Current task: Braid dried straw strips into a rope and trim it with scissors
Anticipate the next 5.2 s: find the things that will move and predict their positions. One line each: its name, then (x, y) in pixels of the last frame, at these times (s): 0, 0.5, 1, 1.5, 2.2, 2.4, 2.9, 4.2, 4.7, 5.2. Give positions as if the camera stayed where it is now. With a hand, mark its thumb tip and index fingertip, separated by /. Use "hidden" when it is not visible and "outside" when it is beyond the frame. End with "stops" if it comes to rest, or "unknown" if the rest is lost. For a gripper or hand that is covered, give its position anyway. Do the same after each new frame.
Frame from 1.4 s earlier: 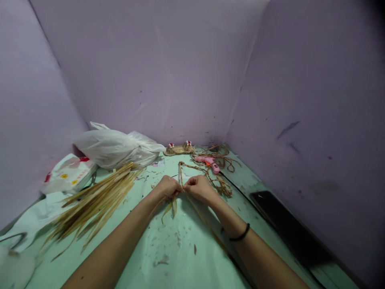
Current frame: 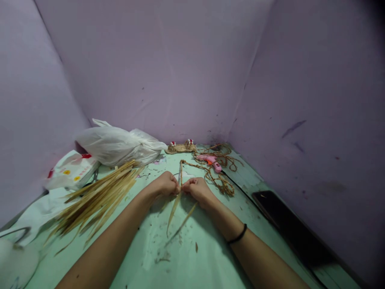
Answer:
left hand: (177, 192)/(178, 193) (187, 197)/(185, 194) (184, 190)/(184, 192) (183, 192)/(180, 191) (180, 189)/(176, 190) (180, 188)/(176, 190) (179, 191)/(177, 191) (184, 193)/(181, 197) stops
right hand: (184, 190)/(183, 192) (185, 190)/(185, 190) (185, 192)/(184, 192) (188, 192)/(187, 193) (185, 196)/(182, 198) (185, 196)/(181, 198) (183, 191)/(183, 192) (178, 193)/(181, 194) (187, 194)/(186, 195) (181, 200)/(181, 203)

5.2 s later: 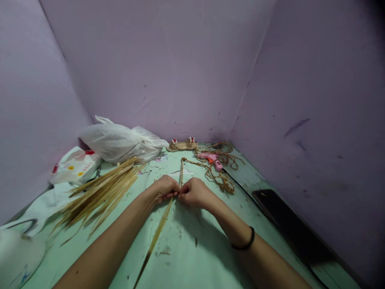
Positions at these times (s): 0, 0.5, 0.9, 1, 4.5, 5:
right hand: (182, 197)/(181, 200) (187, 194)/(188, 195) (184, 191)/(186, 193) (185, 191)/(187, 193) (140, 169)/(144, 170) (140, 168)/(142, 169)

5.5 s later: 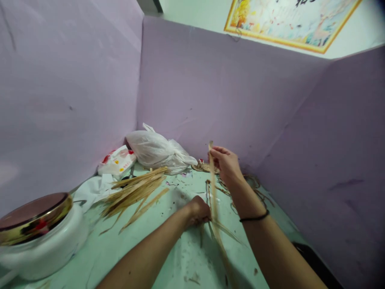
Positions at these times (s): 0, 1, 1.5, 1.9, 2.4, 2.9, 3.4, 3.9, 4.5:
braided straw rope: (209, 201) (218, 201) stops
long dried straw strip: (214, 197) (247, 249) (253, 272) (253, 256) (255, 273) (253, 277) (259, 274) (257, 273) (261, 274)
left hand: (211, 220)/(209, 219) (218, 213)/(209, 214) (216, 212)/(209, 213) (218, 214)/(212, 214) (218, 215)/(212, 216) (214, 216)/(212, 217) (215, 217)/(214, 219) (215, 217)/(216, 219) (218, 215)/(218, 215)
right hand: (211, 151)/(212, 150) (223, 215)/(215, 209) (221, 210)/(215, 207) (220, 217)/(214, 216) (219, 220)/(216, 219) (219, 222)/(214, 216) (223, 220)/(222, 219) (220, 219)/(222, 222) (219, 218)/(224, 222)

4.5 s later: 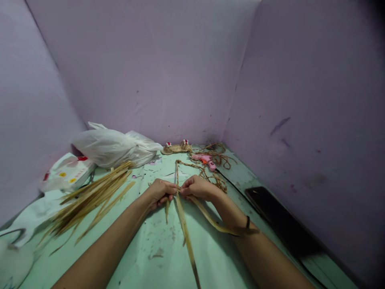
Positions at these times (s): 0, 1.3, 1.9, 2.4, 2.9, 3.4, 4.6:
long dried straw strip: (217, 226) (215, 231) (210, 223) (152, 243) (152, 244) (148, 250) (147, 263)
left hand: (177, 191)/(182, 190) (176, 192)/(176, 193) (175, 194)/(173, 196) (176, 192)/(175, 194) (179, 192)/(180, 196) (176, 193)/(177, 194) (178, 190)/(178, 193)

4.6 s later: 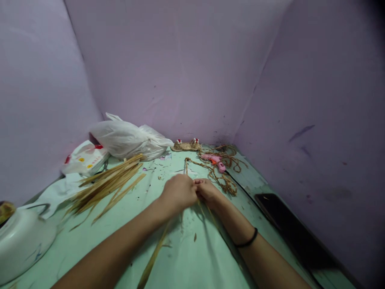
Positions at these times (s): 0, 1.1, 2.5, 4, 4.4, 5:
braided straw rope: (185, 171) (188, 176) stops
long dried straw strip: (156, 250) (159, 240) (159, 241) (211, 243) (211, 246) (211, 252)
left hand: (189, 186)/(189, 189) (189, 190)/(190, 190) (193, 190)/(190, 191) (189, 190)/(189, 193) stops
right hand: (191, 190)/(191, 189) (189, 190)/(190, 187) (190, 190)/(191, 191) (192, 192)/(191, 191) (191, 195)/(190, 192) (192, 195)/(191, 197)

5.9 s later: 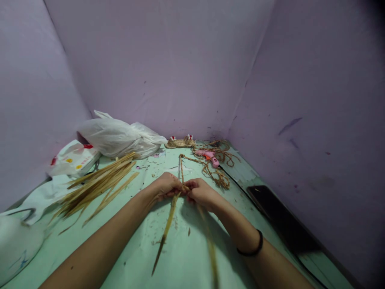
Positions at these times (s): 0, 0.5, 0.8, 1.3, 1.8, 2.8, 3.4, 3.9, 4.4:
long dried straw strip: (210, 245) (227, 243) (219, 239) (213, 244) (213, 242) (215, 227) (171, 241) (181, 245) (184, 238)
left hand: (184, 188)/(181, 190) (179, 191)/(182, 192) (178, 191)/(179, 195) (187, 202)/(188, 197) (183, 189)/(185, 190) (180, 192)/(178, 194) (180, 193)/(180, 195) (147, 171)/(146, 172) (120, 177)/(121, 176)
right hand: (185, 197)/(179, 193) (183, 190)/(182, 193) (185, 190)/(184, 191) (186, 192)/(186, 191) (182, 190)/(184, 191) (185, 198)/(184, 203) (184, 193)/(185, 195) stops

